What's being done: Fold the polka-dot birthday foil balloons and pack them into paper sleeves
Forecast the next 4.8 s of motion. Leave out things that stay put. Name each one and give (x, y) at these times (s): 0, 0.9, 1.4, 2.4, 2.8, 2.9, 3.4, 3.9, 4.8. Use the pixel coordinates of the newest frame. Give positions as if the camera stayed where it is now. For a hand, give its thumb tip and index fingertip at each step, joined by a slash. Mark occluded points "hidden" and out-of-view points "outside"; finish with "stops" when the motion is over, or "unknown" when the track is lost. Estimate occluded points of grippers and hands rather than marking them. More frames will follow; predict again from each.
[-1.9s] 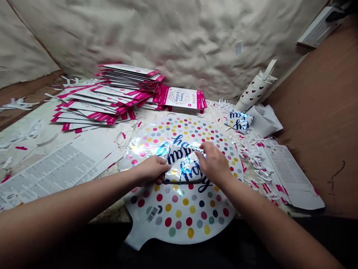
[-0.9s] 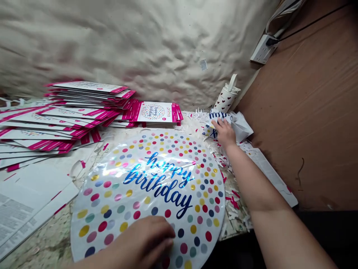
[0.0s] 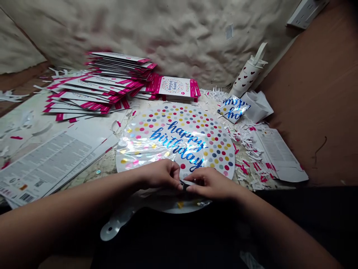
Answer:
polka-dot birthday foil balloon: (176, 149) (175, 149) (177, 148) (175, 131) (171, 129) (167, 130) (154, 126) (154, 122) (167, 152)
left hand: (184, 189)/(174, 184) (131, 182)/(143, 177) (126, 157)/(137, 154) (152, 156)/(151, 139) (184, 163)/(179, 142) (185, 164)/(177, 141) (159, 162)/(158, 161) (132, 149)/(132, 150) (175, 145)/(177, 131)
right hand: (190, 191)/(184, 184) (206, 194)/(190, 175) (229, 160)/(220, 158) (201, 149)/(209, 139) (206, 146)/(217, 136) (214, 128)/(225, 122) (139, 157)/(124, 141) (144, 138)/(141, 138) (179, 174)/(172, 163)

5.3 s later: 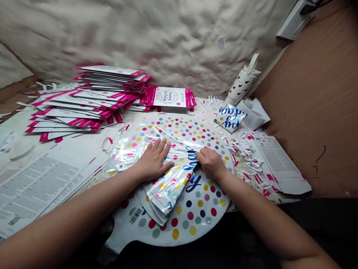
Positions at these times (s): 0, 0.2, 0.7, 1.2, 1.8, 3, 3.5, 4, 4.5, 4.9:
polka-dot birthday foil balloon: (168, 172) (168, 172) (171, 174) (164, 173) (165, 161) (177, 166) (172, 164) (206, 129) (232, 118) (236, 124)
polka-dot birthday foil balloon: (190, 191) (190, 191) (190, 191) (190, 191) (190, 191) (190, 191) (190, 191) (190, 191) (190, 191) (171, 165)
left hand: (174, 162)/(170, 144) (178, 159)/(181, 145) (192, 166)/(200, 156) (171, 166)/(174, 149) (170, 190)/(168, 166) (164, 180)/(164, 184) (168, 159)/(160, 166) (182, 154)/(185, 164) (202, 220)/(211, 208) (202, 212)/(194, 212)
right hand: (200, 155)/(196, 158) (201, 165)/(193, 155) (195, 191)/(201, 163) (188, 192)/(183, 195) (191, 158)/(195, 159) (192, 169)/(190, 175) (164, 182)/(168, 155) (219, 140)/(213, 124) (225, 126)/(233, 120) (215, 214)/(202, 198)

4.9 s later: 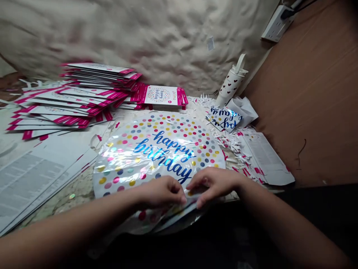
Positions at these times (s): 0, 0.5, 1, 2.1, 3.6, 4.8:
polka-dot birthday foil balloon: (161, 161) (159, 163) (162, 163) (162, 161) (159, 142) (136, 138)
left hand: (188, 203)/(181, 204) (186, 200)/(181, 194) (107, 223)/(123, 211) unknown
right hand: (200, 204)/(189, 191) (188, 202)/(189, 200) (194, 199)/(197, 202) (216, 176)/(209, 173) (134, 186)/(141, 160) (125, 174)/(108, 155)

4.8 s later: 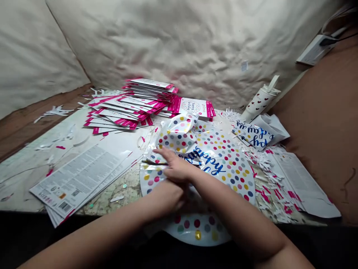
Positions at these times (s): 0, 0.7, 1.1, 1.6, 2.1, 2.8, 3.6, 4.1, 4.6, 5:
polka-dot birthday foil balloon: (176, 142) (223, 114) (193, 153) (193, 156) (196, 153) (201, 149) (187, 163) (187, 163) (187, 154) (182, 150)
left hand: (184, 194)/(186, 190) (175, 180)/(174, 155) (164, 156)/(163, 156) (176, 170)/(181, 168) (212, 164)/(213, 151) (199, 178)/(204, 175) (180, 197)/(188, 194) (182, 198)/(189, 196) (177, 188)/(180, 187) (175, 177)/(179, 173)
right hand: (166, 172)/(154, 154) (237, 119)/(234, 120) (204, 177)/(195, 172) (201, 177)/(192, 173) (246, 129)/(243, 128) (211, 174)/(200, 169) (208, 175)/(203, 167) (220, 156)/(215, 156) (215, 158)/(211, 159) (203, 160)/(194, 153)

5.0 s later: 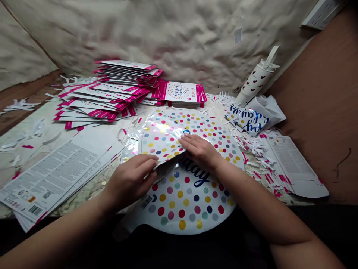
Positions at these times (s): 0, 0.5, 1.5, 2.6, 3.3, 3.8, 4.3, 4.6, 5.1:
polka-dot birthday foil balloon: (163, 142) (183, 127) (161, 144) (167, 159) (166, 158) (193, 180) (188, 154) (185, 153) (239, 113)
left hand: (152, 173)/(157, 169) (191, 149)/(195, 141) (150, 180)/(158, 172) (137, 153)/(143, 143) (174, 182)/(172, 163) (176, 188)/(195, 181) (182, 157)/(174, 164) (177, 151)/(171, 156) (203, 169)/(208, 163)
right hand: (189, 151)/(179, 144) (205, 117)/(204, 124) (175, 166)/(165, 156) (199, 150)/(201, 159) (193, 171)/(188, 170) (209, 180)/(199, 174) (201, 147)/(200, 148) (177, 185)/(178, 152) (245, 129)/(243, 111)

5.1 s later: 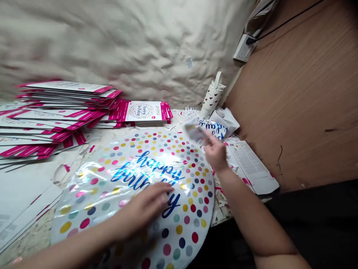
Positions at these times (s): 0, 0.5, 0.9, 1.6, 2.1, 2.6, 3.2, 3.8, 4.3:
polka-dot birthday foil balloon: (196, 133) (205, 128) (210, 134) stops
polka-dot birthday foil balloon: (140, 183) (140, 183) (141, 199) (131, 204) (132, 197) (136, 203) (132, 209) (138, 202) (145, 169)
left hand: (165, 200)/(173, 189) (176, 262)/(183, 252) (171, 224)/(168, 226) (120, 254)/(104, 266) outside/(52, 248) (113, 262)/(125, 240) outside (58, 266)/(86, 250) unknown
right hand: (206, 145)/(202, 129) (209, 136)/(212, 127) (182, 237)/(177, 227) (182, 211)/(187, 211) (193, 187)/(197, 190) (166, 233)/(149, 230) (156, 204)/(174, 212) (199, 216)/(185, 199) (201, 170)/(202, 175)

